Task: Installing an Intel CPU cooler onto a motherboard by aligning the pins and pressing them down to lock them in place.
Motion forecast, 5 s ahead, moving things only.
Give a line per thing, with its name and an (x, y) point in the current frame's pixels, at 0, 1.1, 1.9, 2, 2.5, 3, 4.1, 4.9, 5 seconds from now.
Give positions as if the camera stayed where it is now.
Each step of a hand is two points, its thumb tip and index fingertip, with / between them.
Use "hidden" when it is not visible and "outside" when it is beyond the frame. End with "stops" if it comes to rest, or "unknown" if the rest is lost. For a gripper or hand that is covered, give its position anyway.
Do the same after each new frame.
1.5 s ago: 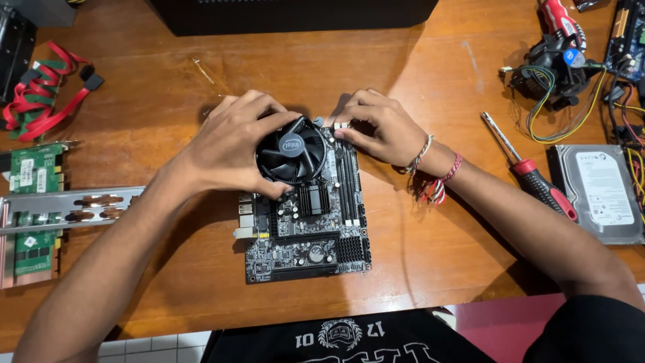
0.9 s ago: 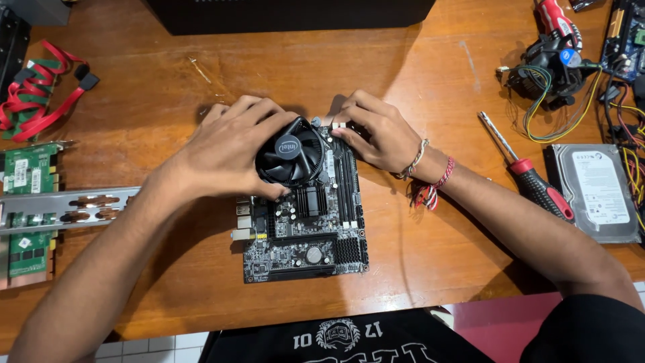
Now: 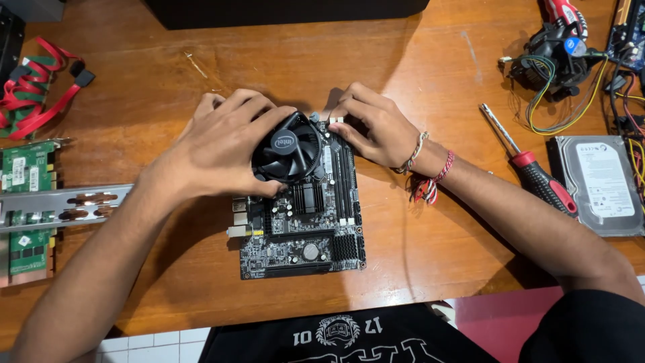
left hand: (279, 191)/(295, 114) (317, 177)/(313, 170) (307, 187)/(314, 175) (304, 181)/(321, 162) (273, 147)/(265, 107) (281, 164)/(265, 131) (268, 113)/(262, 97) (271, 126)/(268, 112) (275, 127)/(272, 116)
right hand: (332, 125)/(339, 120) (333, 126)/(341, 121) (332, 126)/(341, 123) (333, 125)/(338, 118) (334, 119)/(334, 115) (334, 118)/(335, 113) (334, 119)/(319, 108) stops

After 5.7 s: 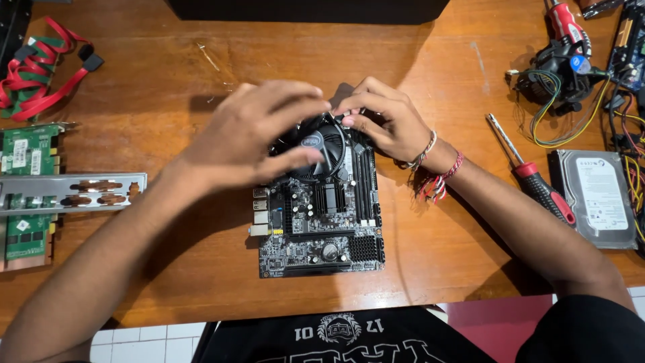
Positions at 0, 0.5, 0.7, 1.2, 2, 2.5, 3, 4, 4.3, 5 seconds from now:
left hand: (322, 159)/(331, 105) (318, 179)/(327, 121) (319, 180)/(329, 122) (316, 181)/(327, 124) (324, 177)/(321, 130) (324, 178)/(322, 130) (324, 178)/(322, 129) (292, 112)/(292, 115) (329, 119)/(318, 124) (324, 149)/(314, 136)
right hand: (345, 120)/(337, 111) (345, 120)/(334, 110) (345, 120)/(335, 110) (343, 125)/(344, 125) (340, 121)/(339, 110) (343, 120)/(336, 115) (340, 123)/(335, 113) (347, 143)/(356, 129) (345, 135)/(356, 126) (351, 109)/(352, 120)

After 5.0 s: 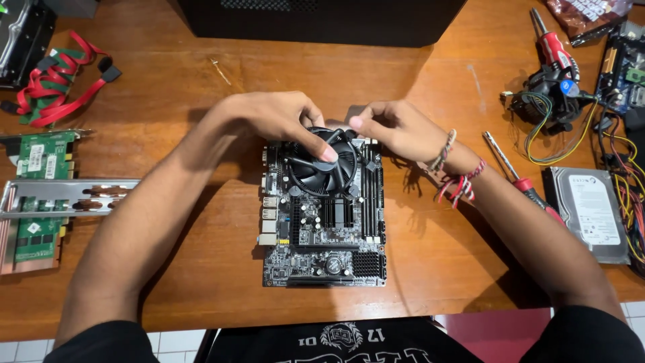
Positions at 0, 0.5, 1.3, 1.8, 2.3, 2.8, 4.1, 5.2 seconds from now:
left hand: (329, 160)/(320, 148) (330, 162)/(322, 147) (327, 162)/(318, 149) (328, 163)/(317, 150) (328, 164)/(317, 152) (328, 130)/(330, 134) (301, 129)/(305, 126) (297, 140)/(303, 128)
right hand: (355, 124)/(356, 134) (346, 136)/(354, 146) (350, 137)/(344, 129) (349, 141)/(342, 132) (348, 138)/(342, 131) (356, 144)/(336, 128) (317, 139)/(335, 144) (304, 163)/(330, 146)

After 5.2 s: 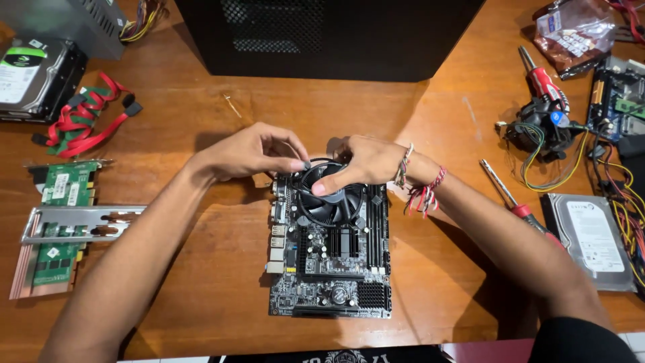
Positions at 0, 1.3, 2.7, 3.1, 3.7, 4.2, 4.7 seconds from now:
left hand: (302, 170)/(308, 159) (304, 178)/(306, 161) (301, 170)/(303, 171) (300, 175)/(301, 169) (301, 242)/(285, 221) (310, 229)/(287, 222) (305, 223)/(293, 223)

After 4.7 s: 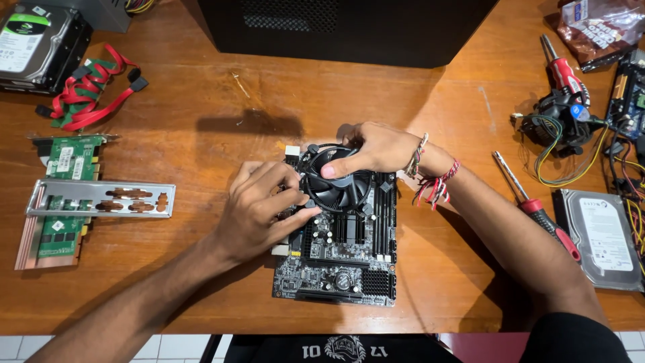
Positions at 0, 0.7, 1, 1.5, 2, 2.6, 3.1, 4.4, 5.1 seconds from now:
left hand: (313, 206)/(301, 206) (311, 207)/(305, 197) (316, 206)/(309, 199) (314, 209)/(306, 202) (321, 215)/(307, 193) (313, 218)/(299, 195) (320, 219)/(309, 123) (296, 146)/(301, 142) (353, 195)/(331, 147)
right hand: (320, 175)/(345, 162) (319, 173)/(345, 162) (319, 173)/(344, 161) (318, 172)/(345, 162) (318, 173)/(345, 163) (317, 169)/(343, 163) (330, 160)/(339, 164) (369, 215)/(373, 213) (360, 226)/(373, 150)

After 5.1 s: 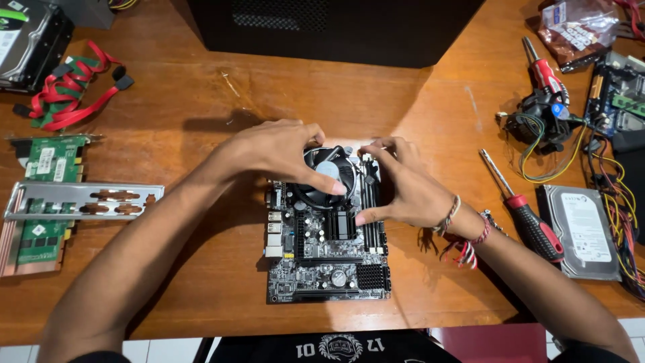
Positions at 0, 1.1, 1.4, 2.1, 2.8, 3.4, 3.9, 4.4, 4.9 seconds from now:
black Intel CPU cooler fan: (324, 177) (323, 177) (325, 177) (322, 178) (321, 179) (321, 179) (320, 179) (318, 178) (311, 182)
left hand: (343, 193)/(321, 145) (347, 194)/(320, 176) (347, 192)/(318, 173) (336, 186)/(309, 171) (337, 189)/(309, 173) (333, 185)/(307, 170) (334, 186)/(309, 171) (328, 119)/(323, 139) (326, 150)/(330, 152)
right hand: (351, 224)/(362, 148) (356, 210)/(358, 154) (360, 207)/(362, 150) (360, 211)/(363, 203) (349, 214)/(359, 208) (351, 216)/(356, 207) (348, 212)/(356, 205) (325, 215)/(317, 198) (288, 219)/(288, 205)

